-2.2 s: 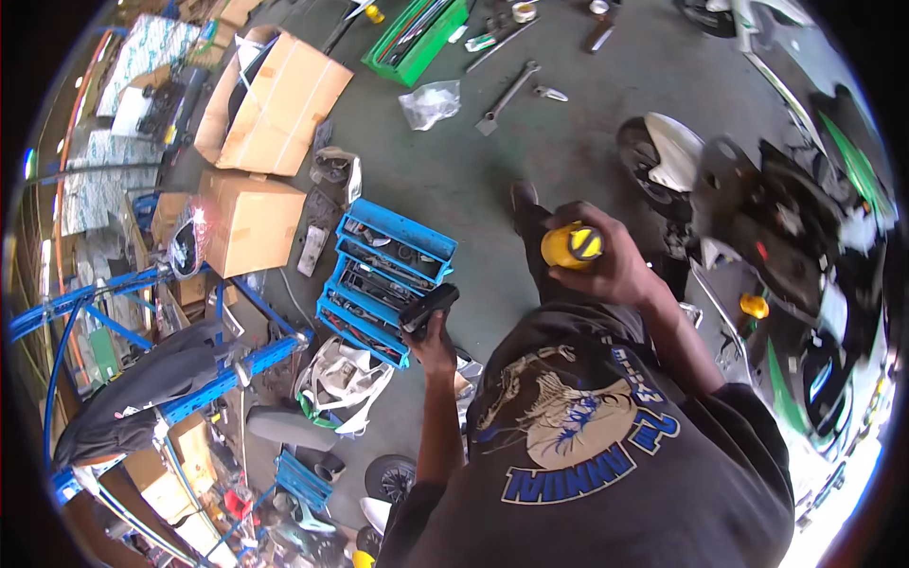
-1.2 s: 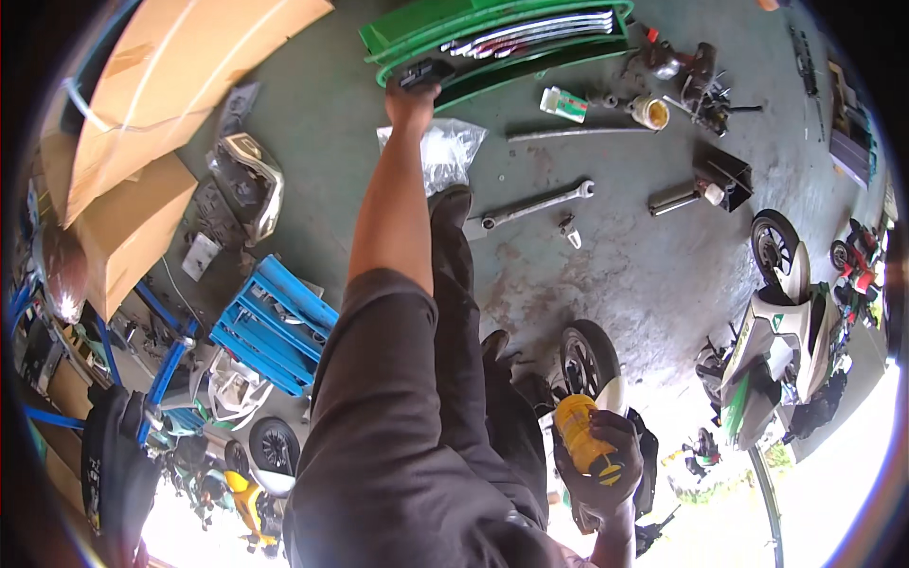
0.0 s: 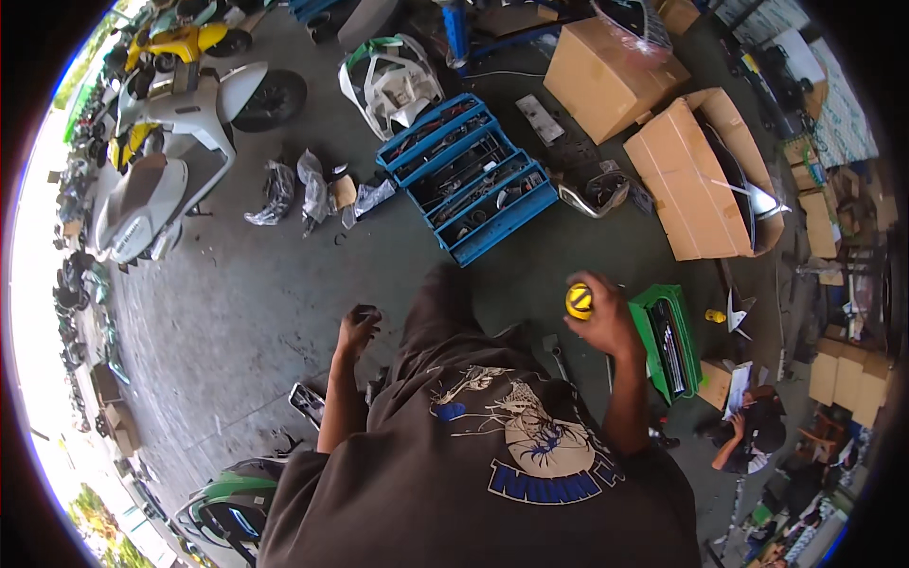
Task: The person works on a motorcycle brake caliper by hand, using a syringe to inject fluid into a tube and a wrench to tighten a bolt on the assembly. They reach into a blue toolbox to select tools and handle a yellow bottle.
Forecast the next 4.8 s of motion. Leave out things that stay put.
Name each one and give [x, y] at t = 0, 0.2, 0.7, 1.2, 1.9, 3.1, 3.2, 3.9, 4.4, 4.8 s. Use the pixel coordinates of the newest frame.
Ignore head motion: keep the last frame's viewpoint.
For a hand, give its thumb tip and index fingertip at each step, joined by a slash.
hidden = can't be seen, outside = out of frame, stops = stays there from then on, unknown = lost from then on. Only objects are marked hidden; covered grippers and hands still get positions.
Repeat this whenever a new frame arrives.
yellow bottle with black cap: [579, 301] [479, 264] [418, 196] [470, 230] [469, 226] [479, 227] [480, 226] [473, 223] [466, 225] [465, 224]
left hand: [381, 318]/[378, 314] [363, 298]/[361, 295] [378, 269]/[374, 268] [452, 215]/[460, 207] [454, 227]/[462, 207] [468, 213]/[473, 201] [468, 213]/[472, 200] [447, 218]/[448, 203] [458, 218]/[467, 212] [453, 219]/[466, 212]
right hand: [570, 317]/[576, 284] [470, 283]/[465, 248] [408, 206]/[419, 185] [462, 234]/[475, 223] [459, 230]/[471, 221] [466, 226]/[480, 221] [468, 226]/[482, 220] [464, 225]/[475, 218] [457, 229]/[468, 220] [456, 227]/[467, 219]

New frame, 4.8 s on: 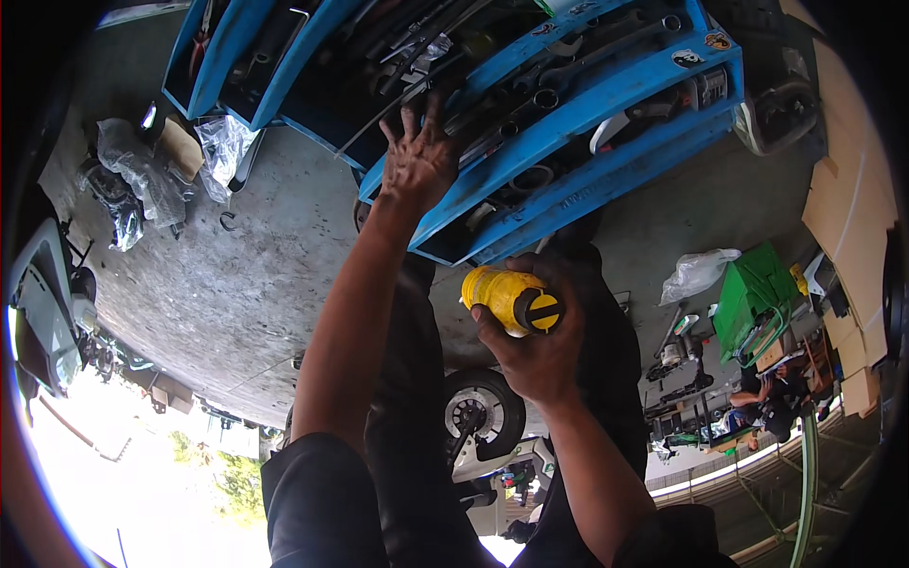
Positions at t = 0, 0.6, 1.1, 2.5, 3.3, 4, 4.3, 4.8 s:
yellow bottle with black cap: [511, 300] [525, 307] [531, 313] [185, 410] [191, 414] [201, 460] [156, 436] [158, 403]
small silver wrench: hidden hidden hidden [388, 409] [383, 410] [342, 456] [299, 468] [260, 479]
dark syringe with tube: hidden hidden hidden [377, 399] [369, 395] [327, 441] [283, 457] [248, 471]
left hand: [448, 143]/[482, 116] [442, 135]/[482, 117] [412, 216]/[407, 194] [378, 402]/[388, 405] [371, 405]/[377, 400] [326, 455]/[336, 442] [285, 467]/[290, 458] [250, 476]/[255, 472]
right hand: [481, 311]/[515, 269] [488, 316]/[525, 273] [504, 315]/[538, 274] [196, 423]/[181, 414] [199, 424]/[196, 418] [210, 468]/[205, 462] [169, 443]/[157, 437] [165, 409]/[151, 401]

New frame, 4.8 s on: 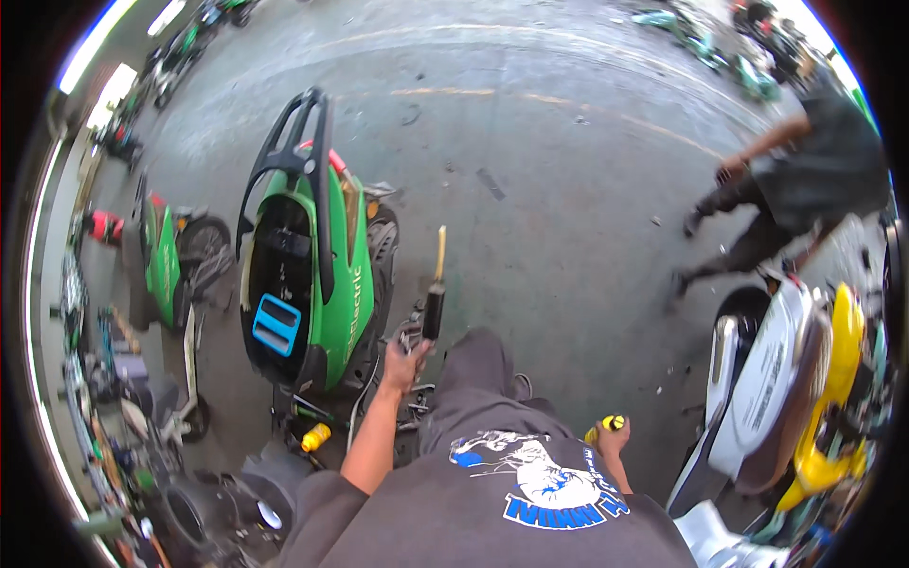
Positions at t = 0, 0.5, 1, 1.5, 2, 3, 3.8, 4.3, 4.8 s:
yellow bottle with black cap: [606, 427] [573, 235] [518, 87] [351, 47] [272, 166] [323, 222] stops
small silver wrench: [405, 342] [407, 177] [350, 111] [315, 143] [315, 167] hidden [370, 207] [372, 223] [372, 228]
dark syringe with tube: [433, 311] [423, 149] [353, 92] [299, 140] [301, 180] [323, 166] [356, 220] [354, 224] [361, 232]
left hand: [429, 344]/[420, 327] [427, 169]/[413, 171] [362, 98]/[350, 110] [310, 132]/[309, 150] [304, 164]/[310, 177] [313, 153]/[321, 159] [359, 205]/[365, 215] [362, 216]/[367, 223] [370, 225]/[375, 231]
right hand: [599, 422]/[622, 415] [638, 273]/[649, 264] [510, 97]/[511, 90] [345, 52]/[341, 47] [275, 164]/[267, 172] [307, 184]/[303, 196] [344, 202]/[348, 211] [356, 219]/[352, 225] [362, 222]/[357, 230]

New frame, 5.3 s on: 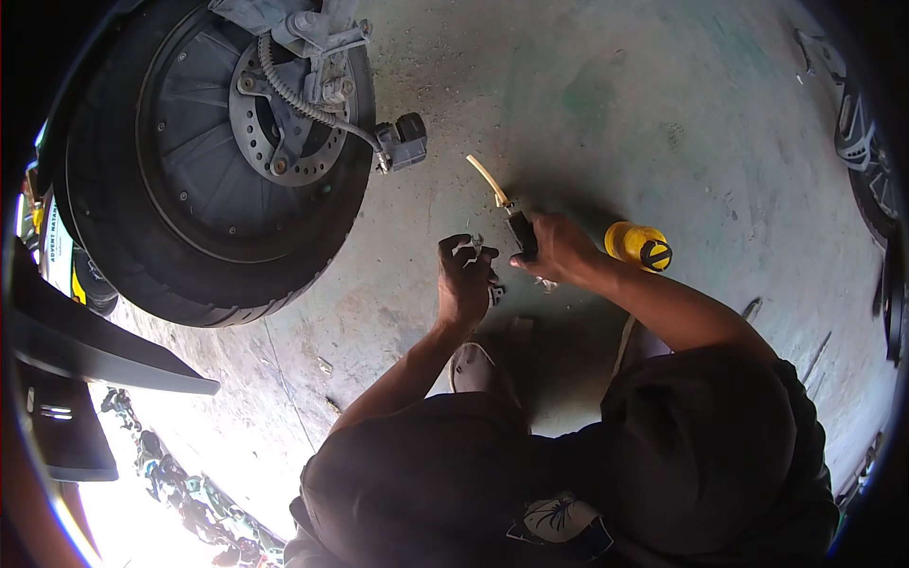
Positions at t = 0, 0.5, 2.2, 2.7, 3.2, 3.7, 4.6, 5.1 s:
small silver wrench: [476, 247] [482, 253] hidden hidden [495, 285] [495, 285] [494, 293] [508, 272]
dark syringe with tube: [523, 234] [530, 234] [560, 126] [545, 130] [499, 202] [468, 266] [432, 301] [432, 301]
left hand: [485, 256]/[468, 239] [486, 257]/[470, 238] [548, 89]/[586, 112] [522, 92]/[569, 115] [518, 215]/[488, 198] [477, 292]/[455, 261] [408, 395]/[432, 382] [435, 179]/[375, 151]
right hand: [516, 261]/[537, 236] [529, 261]/[546, 224] [661, 199]/[658, 163] [631, 220]/[632, 193] [597, 241]/[595, 190] [570, 276]/[558, 242] [507, 297]/[515, 287] [526, 294]/[517, 280]

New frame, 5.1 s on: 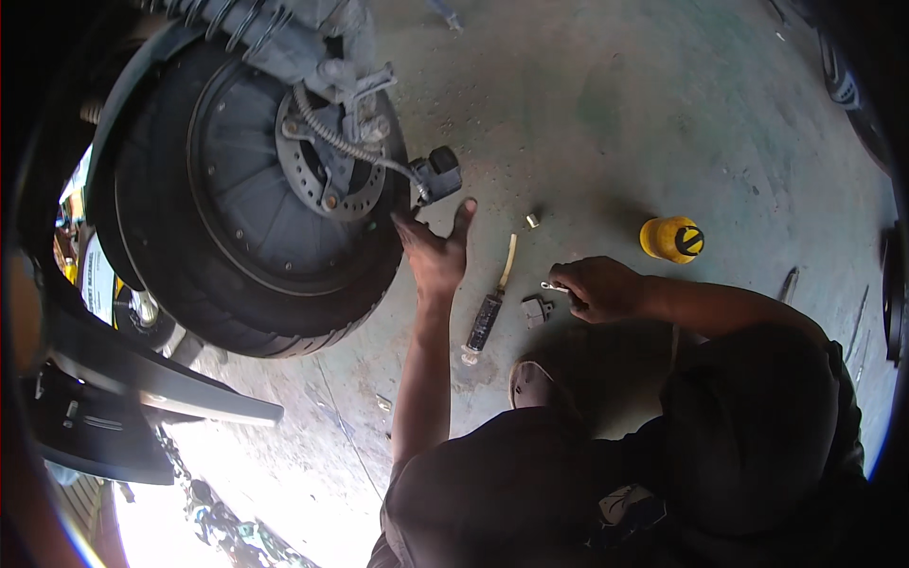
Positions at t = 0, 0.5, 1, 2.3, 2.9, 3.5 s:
small silver wrench: [555, 287] [608, 313] hidden [606, 242] hidden hidden
black brake caliper: [438, 173] [483, 223] [547, 216] [437, 141] hidden hidden
left hand: [473, 207]/[413, 189] [447, 221]/[463, 200] [398, 164]/[530, 171] [498, 438]/[471, 399] outside [152, 441]/[170, 441]
right hand: [575, 306]/[565, 294] [618, 315]/[610, 302] [615, 249]/[611, 259] [679, 417]/[677, 391] [731, 488]/[730, 475] unknown

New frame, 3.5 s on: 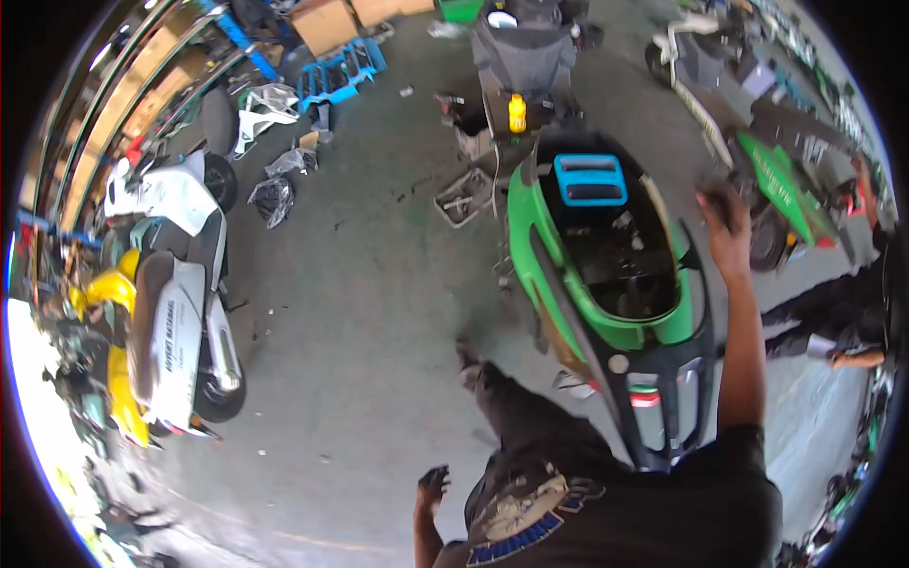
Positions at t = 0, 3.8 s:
left hand: [441, 469]/[447, 467] outside

